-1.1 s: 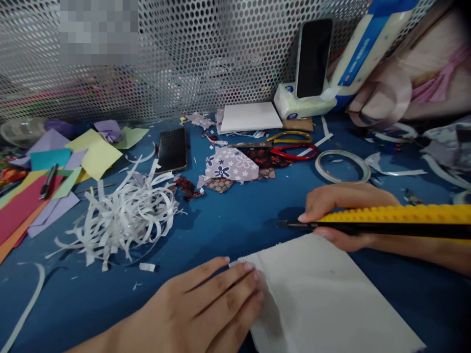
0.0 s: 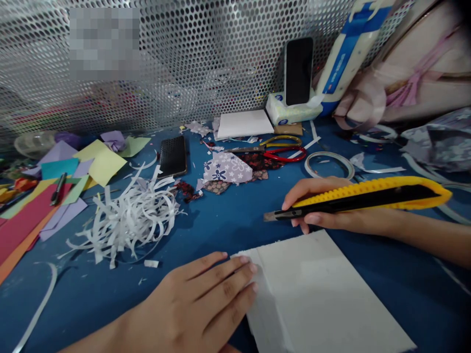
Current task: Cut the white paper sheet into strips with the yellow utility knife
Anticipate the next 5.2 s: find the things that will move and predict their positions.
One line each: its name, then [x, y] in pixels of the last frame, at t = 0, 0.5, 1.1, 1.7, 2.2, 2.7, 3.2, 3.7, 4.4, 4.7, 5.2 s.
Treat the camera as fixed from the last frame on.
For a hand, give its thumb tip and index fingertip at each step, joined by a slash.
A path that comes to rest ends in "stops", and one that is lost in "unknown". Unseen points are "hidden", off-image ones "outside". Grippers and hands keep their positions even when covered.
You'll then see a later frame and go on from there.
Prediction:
yellow utility knife: [364, 197] [352, 214] [330, 211] [326, 210] [324, 204] [326, 206] [327, 203] [326, 203] [324, 199] stops
white paper sheet: [320, 302] [312, 307] [303, 292] stops
left hand: outside/[255, 292] outside/[258, 292] [240, 312]/[262, 289] [240, 315]/[261, 290] [238, 316]/[263, 292] [239, 319]/[264, 297] [238, 310]/[261, 290] [237, 316]/[260, 291] [240, 317]/[263, 292] stops
right hand: [298, 221]/[285, 210] [297, 249]/[279, 232] [293, 251]/[276, 233] [294, 251]/[277, 235] [296, 241]/[281, 227] [292, 244]/[281, 234] [291, 241]/[281, 232] [292, 242]/[281, 231] [278, 224]/[280, 227] [278, 228]/[280, 230] [274, 227]/[278, 229]

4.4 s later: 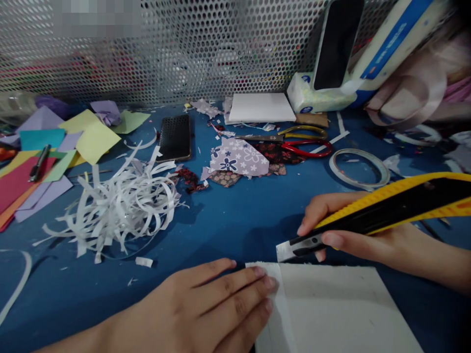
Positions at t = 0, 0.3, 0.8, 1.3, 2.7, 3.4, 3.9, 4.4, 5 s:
yellow utility knife: [384, 211] [383, 212] [382, 210] [384, 208] [384, 215] [383, 217] stops
left hand: [249, 341]/[277, 311] [251, 341]/[277, 310] [251, 339]/[276, 308] [248, 339]/[275, 310] [252, 347]/[275, 309] [249, 339]/[276, 310] [250, 340]/[276, 308] outside/[275, 311] outside/[275, 310]
right hand: [312, 237]/[305, 235] [310, 241]/[304, 239] [304, 238]/[302, 238] [312, 231]/[306, 234] [316, 247]/[305, 240] [314, 250]/[303, 243] [314, 260]/[301, 249] [313, 244]/[303, 239] [315, 257]/[302, 246]

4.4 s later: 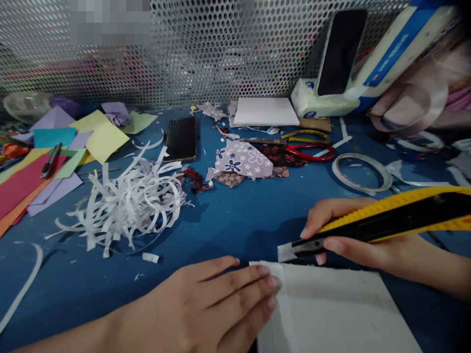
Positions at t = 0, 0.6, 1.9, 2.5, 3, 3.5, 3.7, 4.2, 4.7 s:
yellow utility knife: [384, 219] [383, 222] [403, 226] [401, 233] [404, 241] [414, 251] [415, 255] [428, 278] [429, 275]
white paper sheet: [333, 322] [334, 323] [344, 349] outside outside outside outside stops
left hand: [257, 352]/[278, 308] outside/[278, 307] outside/[278, 305] outside/[279, 308] outside/[270, 309] outside/[270, 306] outside/[273, 308] outside/[274, 306] outside/[274, 307]
right hand: [316, 244]/[306, 239] [318, 256]/[305, 246] [331, 264]/[312, 248] [329, 271]/[307, 254] [334, 283]/[310, 261] [337, 294]/[313, 270] [340, 301]/[313, 274] [354, 334]/[315, 301] [349, 325]/[316, 296]

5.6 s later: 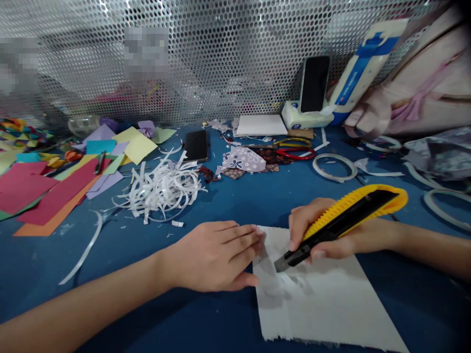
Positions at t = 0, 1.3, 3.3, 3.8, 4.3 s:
yellow utility knife: [346, 218] [357, 236] hidden hidden [381, 273]
right hand: [312, 266]/[294, 254] [329, 311]/[298, 276] unknown

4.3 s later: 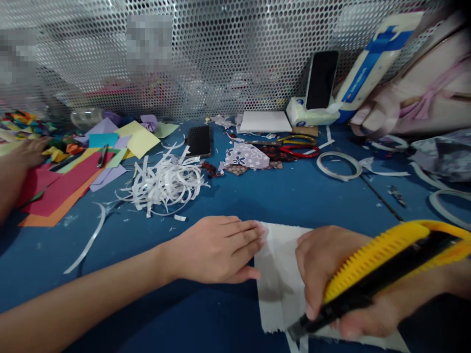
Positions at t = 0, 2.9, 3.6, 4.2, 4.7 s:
yellow utility knife: [386, 270] [372, 181] [353, 188] [343, 184] [345, 184]
white paper sheet: [319, 286] [311, 262] [299, 254] [296, 249] [296, 249]
left hand: [266, 278]/[264, 243] [245, 224]/[255, 214] [262, 267]/[267, 241] [257, 264]/[268, 239] [258, 260]/[269, 238]
right hand: outside/[320, 339] [308, 196]/[301, 203] [304, 209]/[302, 213] [307, 201]/[301, 210] [307, 207]/[301, 214]

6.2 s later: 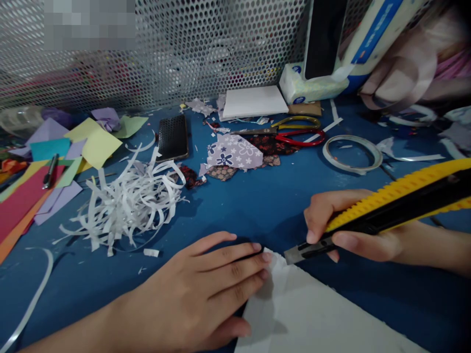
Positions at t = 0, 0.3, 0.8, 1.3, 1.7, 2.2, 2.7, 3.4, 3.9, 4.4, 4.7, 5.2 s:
yellow utility knife: [389, 205] [388, 204] [390, 205] [398, 200] [411, 199] [410, 204] [407, 197] [375, 184] [371, 181] stops
white paper sheet: [313, 324] [313, 324] [314, 327] [317, 337] outside outside outside [350, 331] [346, 321] [347, 327] [349, 329] [350, 330]
left hand: [260, 331]/[267, 279] [260, 334]/[266, 281] [260, 334]/[268, 281] [260, 326]/[266, 284] [251, 345]/[264, 282] outside/[269, 281] outside/[269, 277] outside/[271, 267] outside/[270, 266] outside/[271, 266] outside/[270, 265] outside/[272, 265]
right hand: [326, 241]/[312, 243] [330, 240]/[316, 245] [329, 241]/[313, 246] [331, 240]/[314, 242] [328, 235]/[314, 238] [325, 242]/[313, 242] [327, 231]/[310, 233] [324, 227]/[309, 207] [324, 226]/[311, 207] [324, 227]/[310, 209] [323, 226]/[309, 209] [313, 224]/[307, 211]

